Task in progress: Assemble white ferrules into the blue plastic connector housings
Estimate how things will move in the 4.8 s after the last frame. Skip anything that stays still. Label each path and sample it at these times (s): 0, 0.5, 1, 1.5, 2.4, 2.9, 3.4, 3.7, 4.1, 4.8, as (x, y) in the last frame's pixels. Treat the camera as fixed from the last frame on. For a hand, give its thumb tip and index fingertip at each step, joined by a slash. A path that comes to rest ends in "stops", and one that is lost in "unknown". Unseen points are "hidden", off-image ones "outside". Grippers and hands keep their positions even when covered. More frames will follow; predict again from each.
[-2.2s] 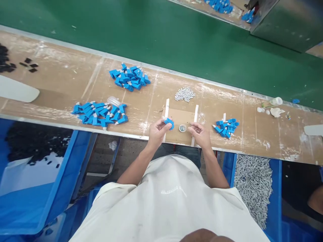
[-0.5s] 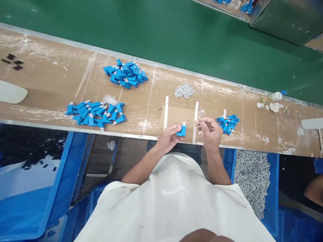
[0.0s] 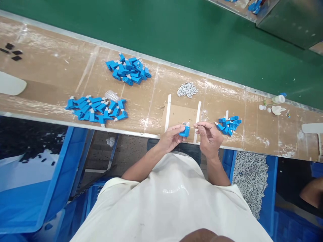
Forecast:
blue connector housing: (185, 131) (185, 132) (172, 124) (173, 123) (174, 123) (178, 126) (179, 131) stops
thin wooden applicator stick: (195, 126) (193, 127) (191, 119) hidden hidden hidden hidden hidden hidden hidden
left hand: (187, 127)/(184, 130) (187, 127)/(185, 129) (173, 121)/(174, 122) (174, 120)/(173, 119) (175, 120)/(175, 119) (180, 121)/(179, 122) (180, 126)/(180, 127) (180, 127)/(180, 128) (179, 126)/(178, 126) (179, 126)/(179, 126)
right hand: (200, 127)/(196, 125) (198, 129)/(192, 129) (192, 121)/(189, 119) (193, 98)/(191, 99) (195, 107)/(196, 107) (193, 117)/(194, 118) (192, 129)/(193, 128) (192, 130)/(194, 130) (192, 130)/(195, 129) (198, 123)/(193, 125)

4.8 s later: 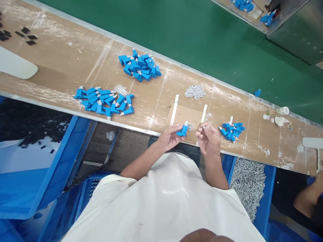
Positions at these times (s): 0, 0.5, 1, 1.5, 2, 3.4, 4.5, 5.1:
blue connector housing: (183, 130) (181, 130) (182, 131) (178, 127) (176, 119) (176, 115) (183, 127) (185, 133)
blue connector housing: (258, 93) (258, 93) (258, 93) (258, 93) (245, 83) hidden (222, 108) (222, 108)
left hand: (184, 127)/(184, 127) (184, 126)/(184, 126) (184, 128)/(184, 126) (179, 124)/(179, 123) (175, 119)/(175, 120) (178, 116)/(177, 116) (185, 123)/(183, 124) (187, 128)/(186, 128)
right hand: (206, 126)/(200, 128) (200, 127)/(199, 125) (201, 126)/(201, 125) (204, 105)/(203, 107) (237, 88)/(242, 87) unknown

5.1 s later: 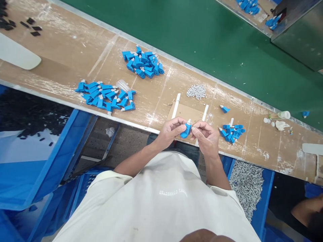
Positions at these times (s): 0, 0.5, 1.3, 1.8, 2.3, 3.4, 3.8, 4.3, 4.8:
blue connector housing: (186, 130) (186, 131) (186, 134) (185, 133) (185, 133) (138, 76) stops
blue connector housing: (225, 109) (225, 109) (225, 109) (225, 109) (225, 109) (228, 109) (223, 118) (186, 110) (178, 118)
thin wooden applicator stick: hidden hidden hidden hidden hidden hidden hidden (204, 123) (194, 125)
left hand: (188, 126)/(186, 127) (185, 128)/(185, 127) (186, 130)/(185, 131) (186, 129)/(184, 131) (189, 131)/(186, 133) (181, 153)/(189, 151) (206, 120)/(208, 115) (187, 110)/(188, 110) (179, 117)/(179, 116)
right hand: (193, 129)/(192, 128) (188, 129)/(190, 128) (190, 134)/(187, 126) (189, 132)/(187, 126) (190, 133)/(187, 126) (223, 111)/(222, 111) (225, 121)/(214, 117) (206, 123)/(201, 122) (192, 123)/(192, 124)

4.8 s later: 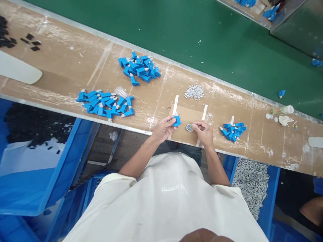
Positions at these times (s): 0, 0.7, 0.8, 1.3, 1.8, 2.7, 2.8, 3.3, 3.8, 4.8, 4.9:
blue connector housing: (177, 121) (174, 120) (174, 121) (180, 125) (187, 131) (186, 132) (185, 131) (177, 126) (178, 126) (190, 129) (192, 131)
thin wooden applicator stick: (193, 126) (192, 126) (192, 126) (198, 125) (199, 129) (195, 129) (196, 128) (204, 116) hidden hidden hidden
left hand: (178, 119)/(177, 118) (175, 119)/(174, 119) (175, 119)/(173, 119) (182, 121)/(182, 123) (189, 127)/(188, 131) (188, 128)/(187, 132) (187, 127)/(186, 131) (179, 124)/(179, 124) (179, 125)/(180, 125) (190, 124)/(190, 127) (192, 126)/(192, 128)
right hand: (192, 124)/(191, 125) (192, 126)/(190, 126) (191, 127)/(189, 126) (202, 123)/(201, 123) (206, 128)/(204, 126) (199, 130)/(196, 130) (203, 128)/(201, 127) (203, 119)/(201, 115) (206, 104)/(205, 107) (202, 125)/(201, 123) (202, 127)/(201, 124)

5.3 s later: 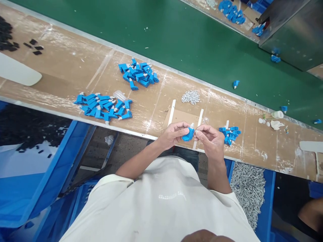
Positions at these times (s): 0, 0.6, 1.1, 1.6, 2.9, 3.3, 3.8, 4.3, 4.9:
blue connector housing: (189, 134) (187, 132) (186, 133) (185, 125) (132, 61) stops
blue connector housing: (236, 84) (236, 84) (236, 84) (236, 84) (191, 110) (183, 124) (177, 124) (179, 124) (182, 126)
left hand: (190, 130)/(188, 131) (188, 130)/(188, 128) (188, 130)/(187, 130) (188, 124)/(186, 126) (186, 99)/(189, 113) (183, 122)/(185, 126) (176, 124)/(176, 125) (177, 124)/(175, 123) (182, 126)/(180, 127)
right hand: (196, 131)/(196, 131) (190, 129)/(192, 130) (190, 131)/(189, 126) (189, 125)/(188, 121) (192, 117)/(189, 113) (198, 128)/(199, 119) (187, 127)/(186, 127) (190, 130)/(185, 132) (201, 125)/(199, 127)

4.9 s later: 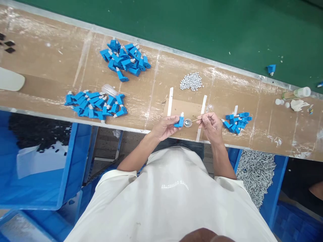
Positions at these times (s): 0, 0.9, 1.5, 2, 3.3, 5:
blue connector housing: (180, 122) (183, 124) (182, 126) (179, 125) (171, 119) (169, 120)
left hand: (182, 119)/(181, 119) (187, 120)/(184, 126) (186, 122)/(184, 128) (183, 122)/(182, 127) (174, 119)/(177, 122) (173, 117)/(176, 119)
right hand: (204, 116)/(202, 118) (203, 123)/(199, 122) (200, 126)/(194, 125) (204, 123)/(199, 122) (230, 85)/(228, 87) (205, 88)/(205, 92)

